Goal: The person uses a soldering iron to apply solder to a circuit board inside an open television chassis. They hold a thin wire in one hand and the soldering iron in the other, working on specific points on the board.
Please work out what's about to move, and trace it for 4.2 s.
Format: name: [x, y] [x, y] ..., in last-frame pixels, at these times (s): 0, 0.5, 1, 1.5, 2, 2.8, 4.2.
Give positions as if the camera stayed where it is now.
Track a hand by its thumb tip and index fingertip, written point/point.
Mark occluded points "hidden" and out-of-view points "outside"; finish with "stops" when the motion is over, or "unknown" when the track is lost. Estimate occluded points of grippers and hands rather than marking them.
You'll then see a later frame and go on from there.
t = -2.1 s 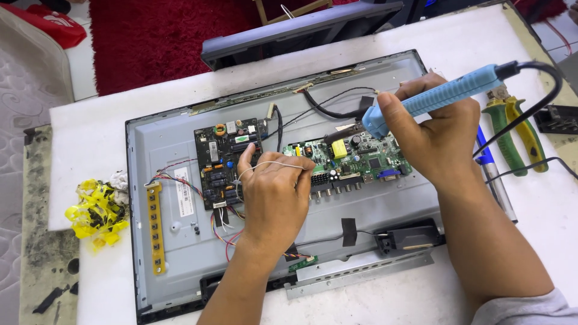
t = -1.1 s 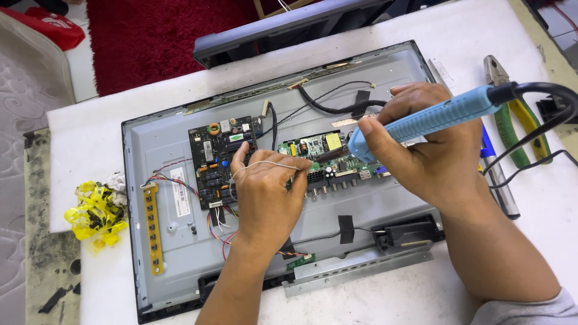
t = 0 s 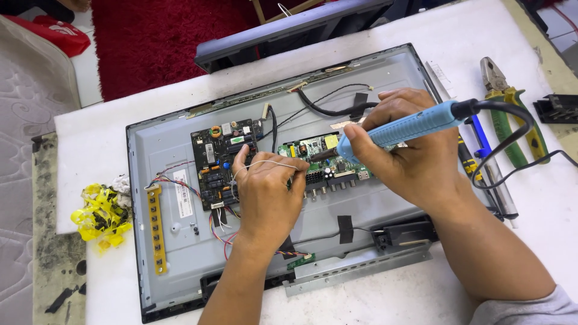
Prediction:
blue soldering iron: [391, 135] [388, 138] [382, 148] [382, 147] [385, 153] [374, 163] [393, 157]
right hand: [347, 127]/[367, 134] [342, 133]/[362, 135] [337, 140]/[358, 145] [336, 141]/[359, 144] [339, 143]/[362, 147] [327, 153]/[353, 155] [342, 145]/[366, 148]

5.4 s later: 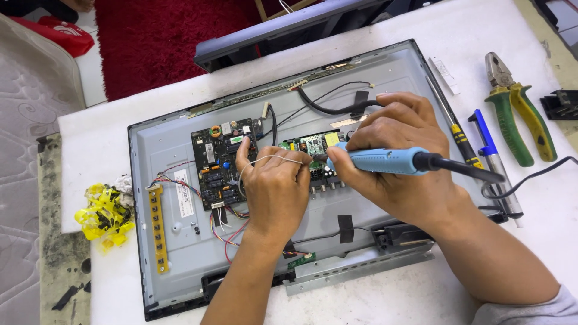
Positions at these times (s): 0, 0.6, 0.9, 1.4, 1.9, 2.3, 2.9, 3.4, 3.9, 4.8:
blue soldering iron: [373, 160] [373, 163] [369, 165] [372, 163] [380, 154] [386, 146] [376, 151] [378, 156] [381, 154] [389, 140]
thin solder wire: [265, 157] [264, 159] [267, 162] [261, 164] [255, 164] [254, 163] [250, 166] [251, 167] [251, 168] [258, 170]
left hand: [303, 159]/[309, 165] [300, 161]/[307, 167] [304, 171]/[309, 176] [299, 171]/[305, 173] [294, 167]/[300, 169] [294, 168]/[301, 170] [292, 173]/[297, 174] [289, 171]/[295, 174] [295, 172]/[299, 174] [303, 167]/[307, 170]
right hand: [326, 148]/[353, 150] [328, 150]/[356, 153] [323, 151]/[349, 153] [325, 151]/[351, 154] [334, 141]/[357, 146] [337, 135]/[360, 140] [329, 142]/[352, 148] [331, 145]/[354, 149] [333, 145]/[357, 153] [342, 129]/[365, 138]

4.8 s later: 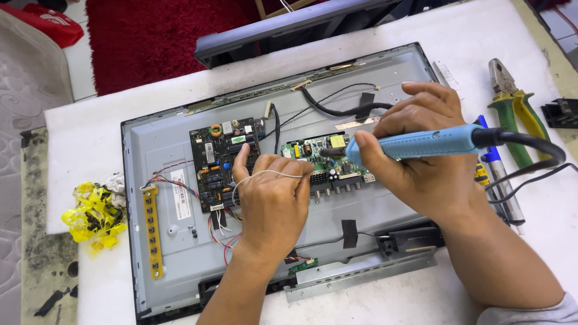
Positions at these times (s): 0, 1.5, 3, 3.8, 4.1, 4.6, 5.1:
blue soldering iron: [405, 145] [402, 140] [393, 155] [393, 155] [397, 153] [401, 151] [400, 147]
thin solder wire: [262, 172] [256, 171] [261, 170] [264, 172] [255, 170] [239, 166] [240, 166]
left hand: [308, 170]/[313, 173] [306, 167]/[308, 169] [305, 171]/[310, 174] [310, 173]/[316, 177] [304, 172]/[308, 169] [285, 169]/[291, 167] [287, 171]/[293, 170]
right hand: [355, 133]/[379, 143] [355, 126]/[376, 135] [344, 143]/[367, 152] [346, 143]/[368, 150] [349, 142]/[372, 150] [353, 139]/[371, 149] [352, 134]/[372, 143]

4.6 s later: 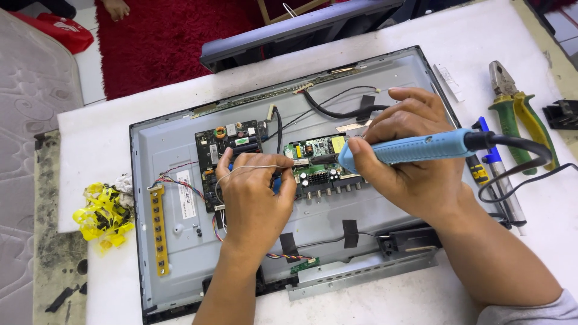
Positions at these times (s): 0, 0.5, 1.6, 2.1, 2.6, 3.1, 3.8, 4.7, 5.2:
blue soldering iron: [397, 151] [396, 147] [446, 108] [473, 108] [489, 105] [484, 110] [492, 110] [499, 113] [490, 115]
thin solder wire: [242, 167] [243, 167] [257, 169] [275, 166] [287, 166] [293, 164] [299, 169] stops
left hand: [286, 169]/[292, 168] [288, 171]/[294, 170] [303, 175]/[307, 174] [322, 175]/[326, 175] [339, 170]/[344, 166] [344, 169]/[349, 164] [354, 168]/[359, 167] [356, 168]/[360, 171] [348, 169]/[357, 168]
right hand: [350, 139]/[368, 149] [350, 135]/[370, 143] [401, 95]/[410, 104] [451, 90]/[445, 106] [473, 86]/[459, 105] [468, 91]/[454, 110] [478, 89]/[468, 107] [482, 92]/[465, 112] [473, 95]/[455, 116]

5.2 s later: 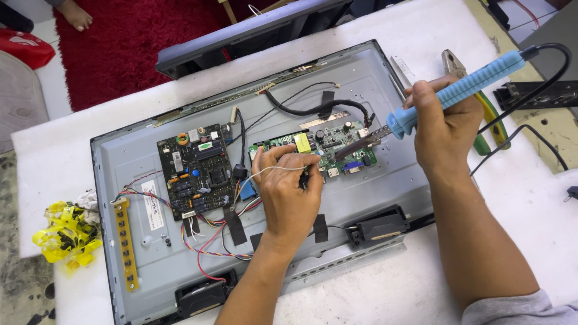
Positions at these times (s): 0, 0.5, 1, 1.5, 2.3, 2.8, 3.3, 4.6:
blue soldering iron: [437, 101] [441, 99] [446, 98] [444, 95] [444, 97] [456, 98] [446, 99] [440, 97]
right hand: [420, 83]/[406, 104] [425, 80]/[411, 100] [430, 78]/[420, 98] [428, 76]/[421, 92] [429, 78]/[420, 95] [442, 74]/[431, 92] [428, 79]/[420, 95] [426, 75]/[417, 93]

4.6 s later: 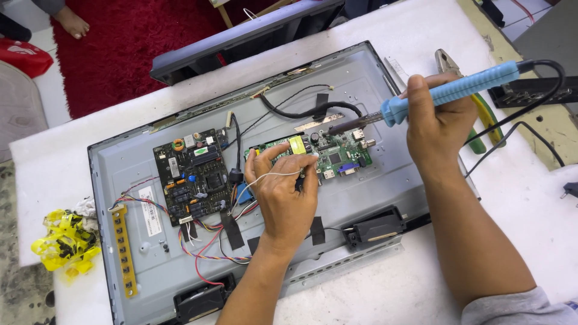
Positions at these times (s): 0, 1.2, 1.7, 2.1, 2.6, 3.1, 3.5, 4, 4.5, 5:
blue soldering iron: [432, 97] [429, 102] [431, 100] [435, 101] [440, 104] [436, 108] [439, 107] [446, 107] [441, 101] [422, 104]
right hand: [417, 75]/[409, 93] [409, 83]/[398, 105] [411, 84]/[401, 104] [417, 82]/[410, 103] [423, 83]/[413, 102] [417, 90]/[406, 109] [420, 89]/[410, 109] [427, 88]/[416, 106] [424, 78]/[413, 98] [401, 88]/[400, 96]

